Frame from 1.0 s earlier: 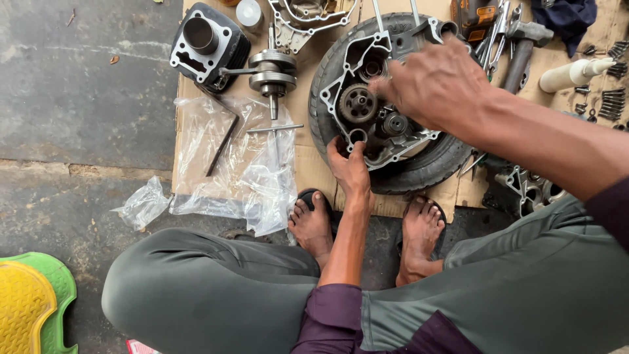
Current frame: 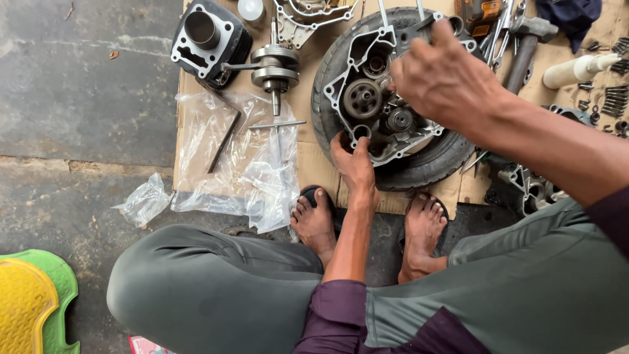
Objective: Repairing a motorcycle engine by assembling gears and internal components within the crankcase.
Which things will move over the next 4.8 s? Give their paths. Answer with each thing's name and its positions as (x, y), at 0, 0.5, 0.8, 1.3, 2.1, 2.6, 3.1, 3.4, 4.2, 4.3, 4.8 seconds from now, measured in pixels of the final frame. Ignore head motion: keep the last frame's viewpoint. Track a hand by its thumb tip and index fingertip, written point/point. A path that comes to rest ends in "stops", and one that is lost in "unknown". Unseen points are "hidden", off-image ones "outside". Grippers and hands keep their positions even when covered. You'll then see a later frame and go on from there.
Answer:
open silver crankcase half: (393, 88) (392, 89) (393, 88) (392, 88) (406, 84) (405, 85) (391, 79) (389, 78) (390, 77) (391, 76) (386, 77)
transmission gear shaft assembly: (364, 99) (366, 100) (369, 99) (366, 99) (385, 82) stops
left hand: (364, 138)/(343, 131) (364, 139)/(343, 133) (366, 138)/(346, 131) (365, 139)/(344, 132) (376, 133)/(354, 129) (376, 132)/(354, 127) (368, 125)/(347, 122) stops
right hand: (403, 81)/(430, 83) (389, 80)/(437, 102) (397, 89)/(417, 74) (410, 86)/(399, 76) (399, 123)/(431, 114) (398, 131)/(437, 115) (395, 114)/(428, 117) (390, 113)/(426, 119) (395, 117)/(424, 112) (397, 116)/(424, 112) (393, 117)/(412, 99)

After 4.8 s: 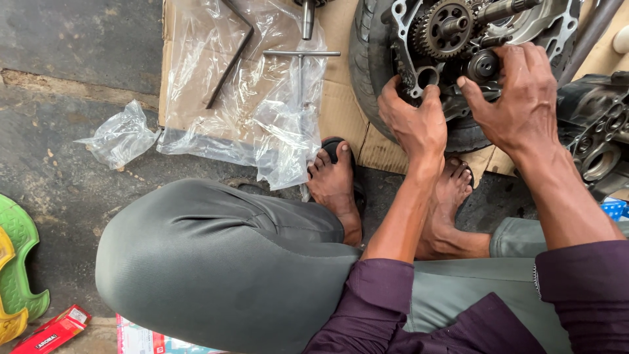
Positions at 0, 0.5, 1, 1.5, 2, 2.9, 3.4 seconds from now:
open silver crankcase half: (478, 27) (477, 26) (478, 34) (469, 40) (456, 52) (424, 59) (413, 68)
transmission gear shaft assembly: (448, 29) (448, 29) (449, 32) (443, 38) (455, 49) (458, 51) (378, 79)
left hand: (431, 86)/(396, 79) (431, 87)/(397, 80) (431, 89)/(395, 81) (422, 93)/(389, 85) (483, 27)/(453, 6) (471, 74)/(454, 66) (419, 122)/(409, 95)
right hand: (467, 83)/(502, 63) (464, 84)/(501, 70) (517, 4)/(543, 8) (503, 30)/(539, 36) (452, 94)/(484, 70) (429, 120)/(445, 93) (448, 169)/(437, 154)

